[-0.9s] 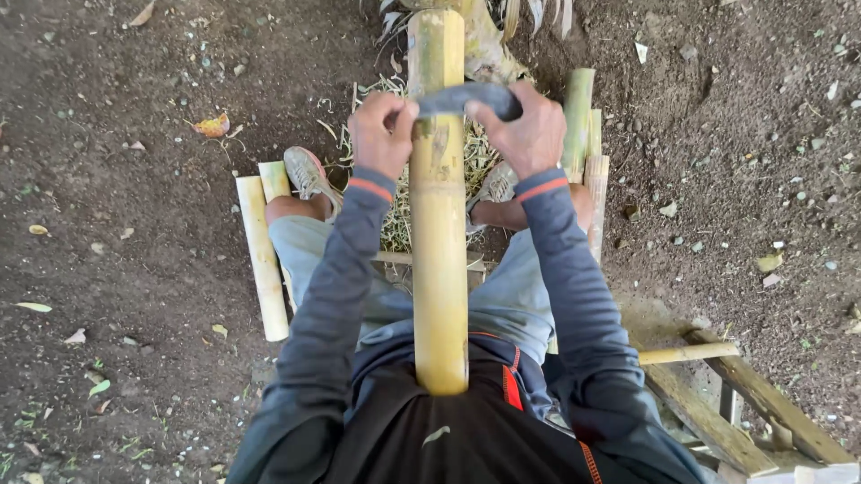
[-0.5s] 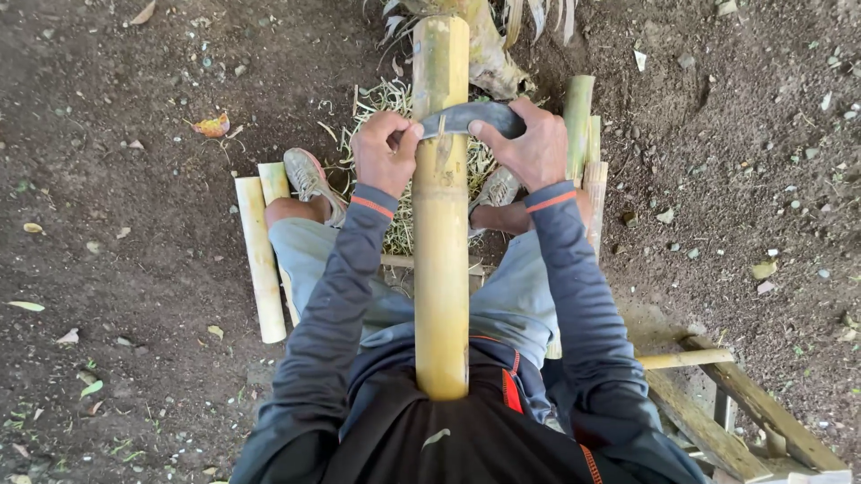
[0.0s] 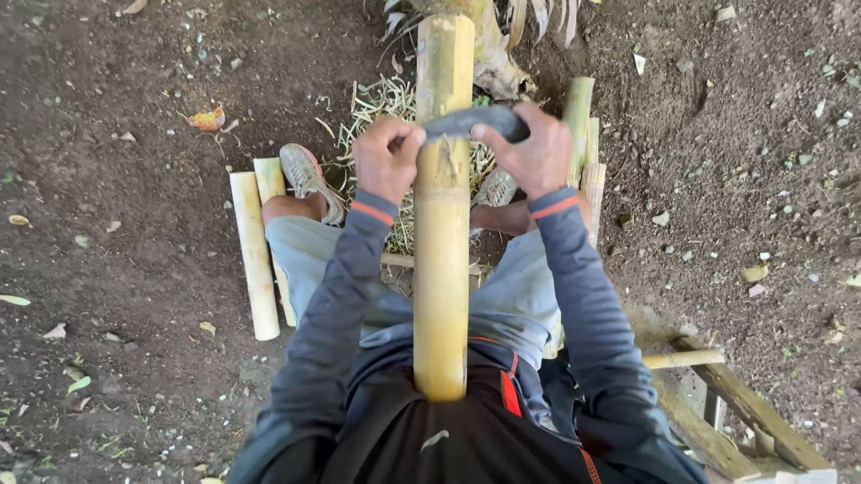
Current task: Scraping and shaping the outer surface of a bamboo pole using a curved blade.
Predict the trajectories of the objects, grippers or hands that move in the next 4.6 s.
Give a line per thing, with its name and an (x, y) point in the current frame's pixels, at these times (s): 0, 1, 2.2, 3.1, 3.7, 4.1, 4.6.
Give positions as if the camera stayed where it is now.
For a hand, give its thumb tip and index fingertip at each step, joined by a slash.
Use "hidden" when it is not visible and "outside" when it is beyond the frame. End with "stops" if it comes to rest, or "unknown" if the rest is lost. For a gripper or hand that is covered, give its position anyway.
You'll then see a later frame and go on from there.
curved sickle blade: (484, 120) (482, 123) (497, 131) (498, 157) (494, 157) (504, 148) (497, 111)
left hand: (418, 131)/(408, 137) (416, 136)/(410, 143) (429, 129)/(417, 133) (434, 155)/(426, 155) (430, 162)/(422, 164) (446, 153)/(435, 153) (434, 104)/(425, 108)
right hand: (476, 124)/(510, 122) (472, 127)/(511, 127) (488, 135)/(520, 131) (485, 156)/(514, 157) (480, 158)/(507, 157) (492, 152)/(515, 154) (489, 119)/(512, 122)

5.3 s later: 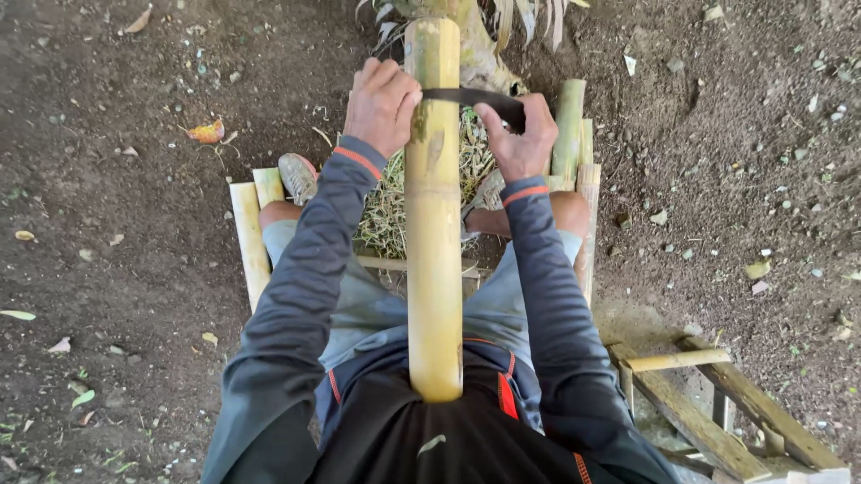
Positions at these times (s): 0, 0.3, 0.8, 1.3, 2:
curved sickle blade: (484, 98) (480, 175) (477, 132) (470, 97) (519, 105)
left hand: (413, 90)/(406, 91) (411, 186)/(408, 183) (402, 137)/(397, 136) (393, 106)/(389, 105) (495, 136)/(481, 112)
right hand: (480, 104)/(511, 112) (474, 176)/(498, 170) (472, 136)/(505, 136) (463, 108)/(500, 105) (522, 126)/(524, 148)

